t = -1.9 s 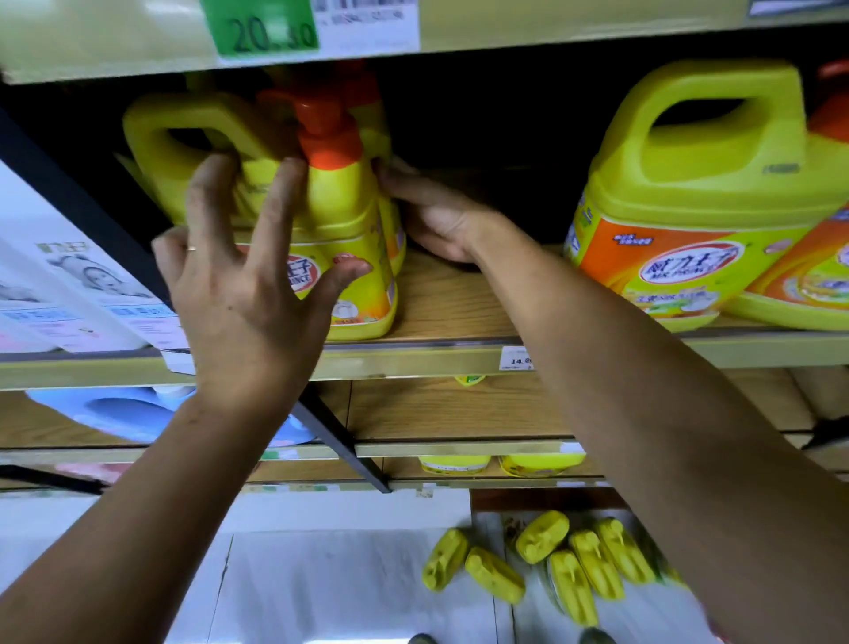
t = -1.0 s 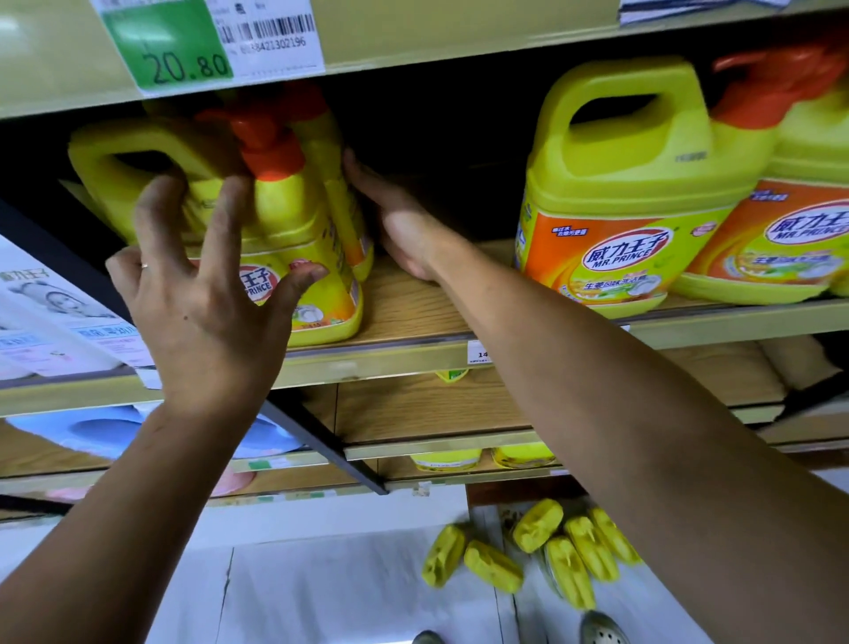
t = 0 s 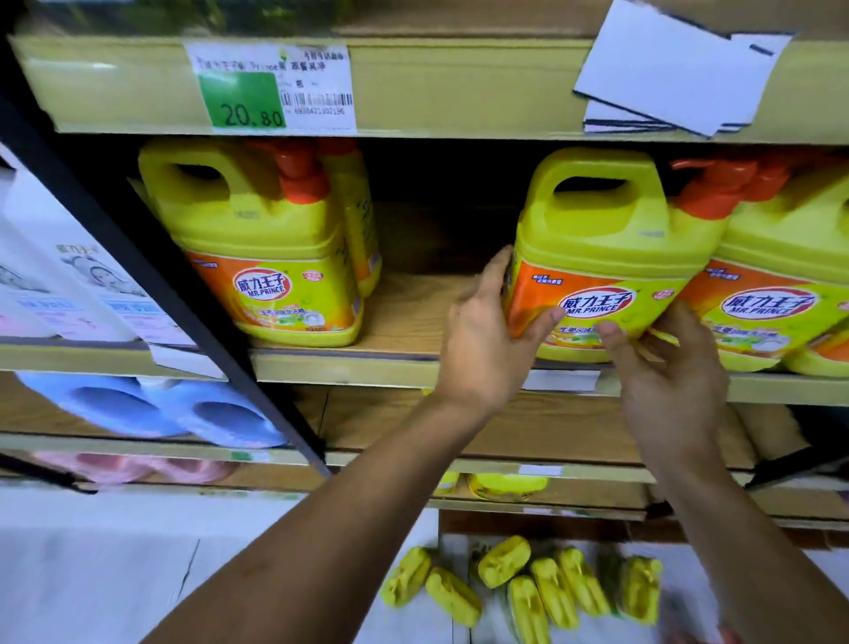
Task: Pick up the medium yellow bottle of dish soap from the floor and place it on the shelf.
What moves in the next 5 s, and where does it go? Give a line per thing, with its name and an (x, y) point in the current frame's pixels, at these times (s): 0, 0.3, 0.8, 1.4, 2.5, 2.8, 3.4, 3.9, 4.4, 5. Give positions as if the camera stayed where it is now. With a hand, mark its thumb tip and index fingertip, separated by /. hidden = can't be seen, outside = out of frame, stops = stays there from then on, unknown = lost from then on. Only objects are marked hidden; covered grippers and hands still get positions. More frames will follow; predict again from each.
yellow dish soap jug with orange label and red pump: (604, 259) (539, 247) (443, 214) (499, 226) stops
yellow dish soap jug with orange label and red pump: (759, 272) (759, 272) (759, 272) (759, 272) (500, 255) (430, 253) (417, 254) stops
yellow dish soap jug with orange label and red pump: (828, 348) (828, 348) (828, 348) (828, 348) (828, 348) (828, 348) (828, 348) (828, 348) (811, 228) (649, 233)
left hand: (564, 310)/(510, 246) (496, 289)/(446, 248) (425, 293)/(378, 255) (598, 339)/(587, 300) (503, 300)/(426, 273) (437, 298)/(366, 271) (454, 329)/(403, 303) (692, 248)/(660, 194) (643, 252)/(646, 218) (567, 293)/(520, 242)
right hand: (602, 323)/(629, 301) (532, 307)/(589, 283) (441, 266)/(503, 249) (744, 338)/(785, 341) (549, 313)/(557, 295) (478, 311)/(496, 290) (527, 325)/(539, 294) (714, 319)/(755, 293) (695, 328)/(762, 281) (595, 344)/(622, 278)

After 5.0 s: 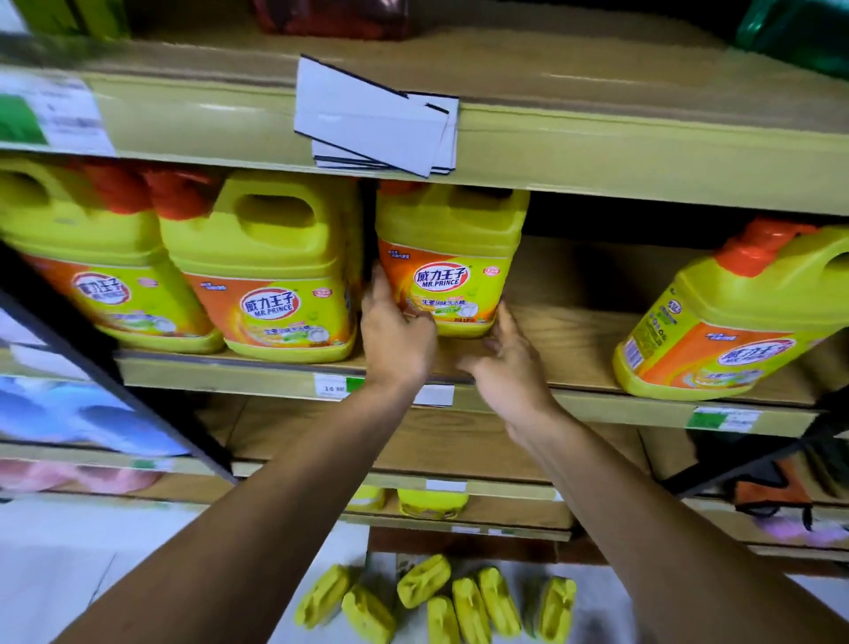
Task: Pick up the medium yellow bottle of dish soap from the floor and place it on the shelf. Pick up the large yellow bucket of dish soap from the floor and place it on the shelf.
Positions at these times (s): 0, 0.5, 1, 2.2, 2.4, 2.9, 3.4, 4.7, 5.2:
yellow dish soap jug with orange label and red pump: (736, 319) (736, 319) (736, 319) (722, 306) (644, 298) (468, 285) (433, 281) (427, 274) hidden
left hand: (415, 311)/(377, 262) (413, 331)/(366, 274) (424, 330)/(371, 272) (687, 356)/(643, 320) (615, 333)/(570, 313) (454, 316)/(407, 300) (421, 319)/(370, 318) (380, 400)/(371, 378) (255, 642)/(258, 631)
right hand: (445, 361)/(482, 300) (449, 316)/(492, 276) (435, 308)/(486, 264) (707, 351)/(735, 327) (636, 344)/(687, 330) (474, 334)/(528, 312) (439, 326)/(496, 305) (435, 410)/(455, 374) outside

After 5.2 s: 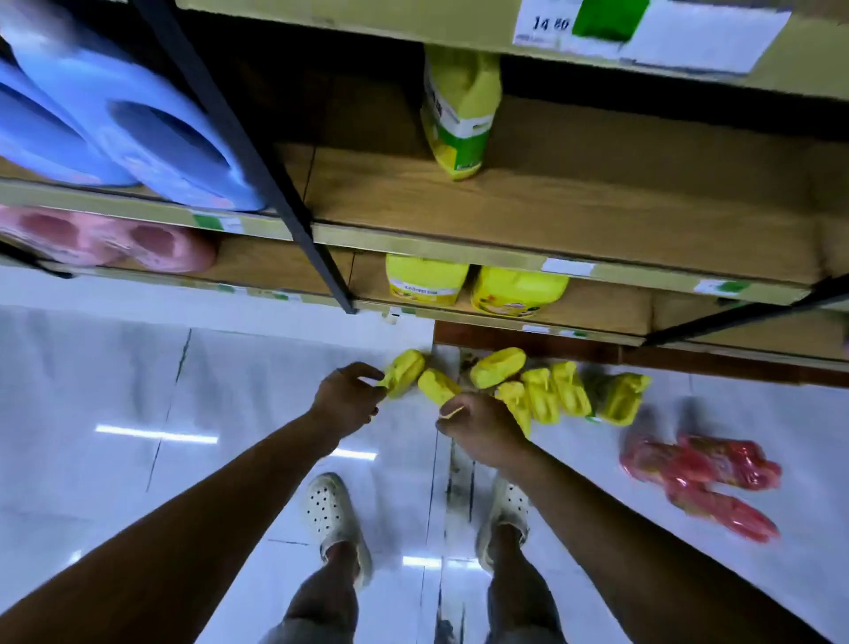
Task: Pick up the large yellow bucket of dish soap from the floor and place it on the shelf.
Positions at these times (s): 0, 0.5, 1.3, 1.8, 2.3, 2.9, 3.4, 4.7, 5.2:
yellow dish soap bottle with green and white label: (402, 373) (402, 373) (395, 349) (408, 331) (422, 304) (480, 280) (547, 202) (535, 176) (535, 176)
left hand: (381, 394)/(383, 385) (381, 389)/(373, 371) (395, 371)/(380, 342) (396, 359)/(393, 330) (407, 329)/(406, 290) (468, 287)/(469, 259) (530, 223)/(520, 193) (502, 251)/(513, 257) (432, 369)/(443, 365)
right hand: (435, 421)/(439, 414) (411, 385)/(411, 363) (384, 344)/(398, 344) (408, 307)/(417, 304) (444, 276)/(456, 262) (479, 288)/(521, 252) (529, 206)/(620, 180) (517, 260)/(525, 250) (446, 387)/(456, 389)

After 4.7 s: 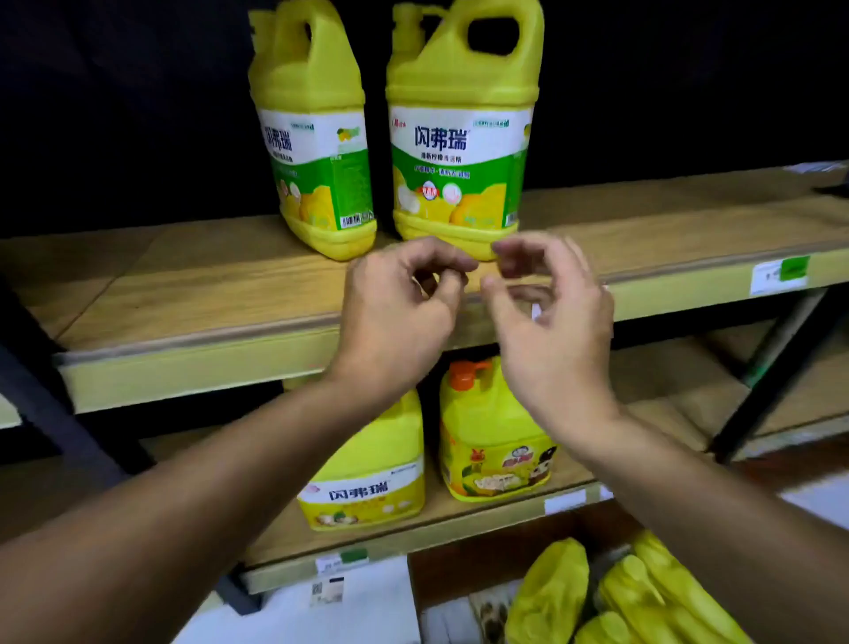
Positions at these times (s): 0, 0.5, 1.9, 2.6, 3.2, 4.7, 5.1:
yellow dish soap bottle with green and white label: hidden outside (457, 536) (324, 311) (182, 145) hidden hidden
yellow dish soap bottle with green and white label: (547, 595) (547, 595) (547, 595) (547, 595) hidden (534, 630) (494, 613)
left hand: (453, 274)/(478, 267) outside/(447, 643) (422, 611)/(418, 549) (192, 451)/(216, 392) (223, 478)/(197, 427) (438, 600)/(451, 589) outside/(455, 607)
right hand: (487, 279)/(492, 246) outside (504, 374)/(508, 444) (260, 353)/(332, 245) (107, 187)/(190, 58) (550, 621)/(541, 579) (493, 592)/(498, 559)

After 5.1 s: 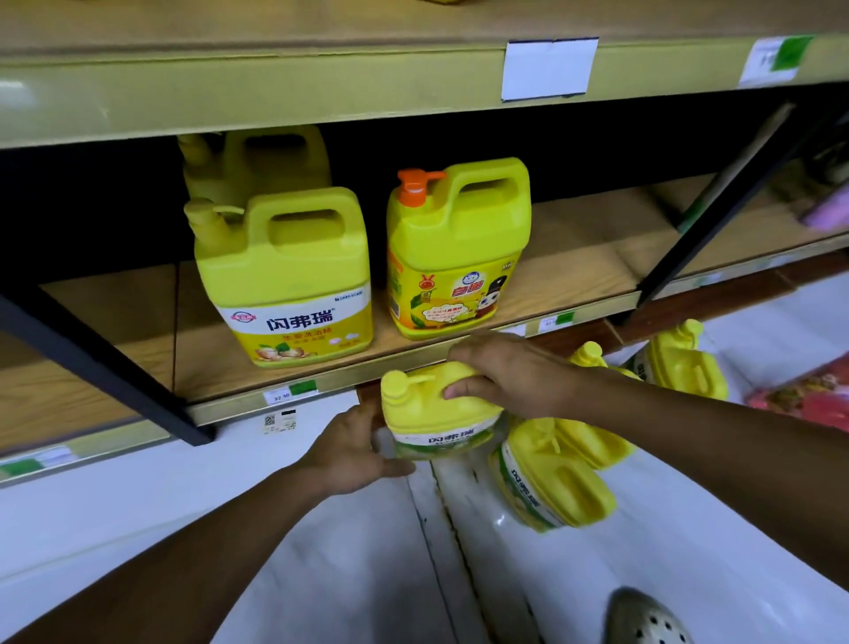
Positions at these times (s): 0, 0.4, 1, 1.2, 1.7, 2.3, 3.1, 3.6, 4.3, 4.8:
yellow dish soap bottle with green and white label: (440, 412) (458, 304) hidden outside outside outside outside stops
yellow dish soap bottle with green and white label: (550, 478) (550, 478) (550, 478) (550, 478) (550, 478) (550, 478) (550, 478) (547, 472) (450, 261) hidden
left hand: (415, 468)/(404, 414) (454, 393)/(428, 293) outside outside outside outside (522, 333)/(531, 321) (533, 469)/(525, 417) (429, 366)/(396, 258) outside
right hand: (441, 391)/(446, 367) (452, 203)/(498, 204) outside outside outside outside (533, 325)/(528, 324) (546, 467)/(573, 470) (484, 204)/(494, 188) outside

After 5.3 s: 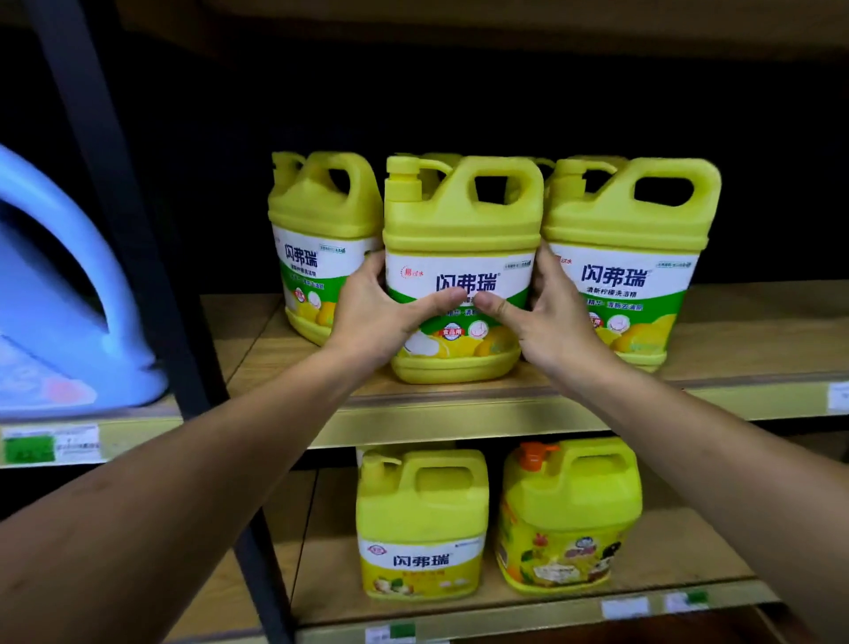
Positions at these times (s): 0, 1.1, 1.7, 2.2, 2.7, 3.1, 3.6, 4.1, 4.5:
yellow dish soap bottle with green and white label: (459, 270) (442, 272) stops
yellow dish soap bottle with green and white label: outside outside outside outside outside outside outside (754, 263) (757, 304)
left hand: (466, 292)/(422, 266) (460, 384)/(442, 328) outside outside outside/(674, 631) (831, 594)/(729, 502) (784, 434)/(776, 381) (601, 404)/(588, 376) (618, 431)/(590, 396)
right hand: (471, 296)/(501, 241) (579, 434)/(576, 433) outside outside (748, 560)/(782, 580) (844, 580)/outside (792, 269)/outside (692, 269)/(799, 230) (845, 520)/(841, 518)

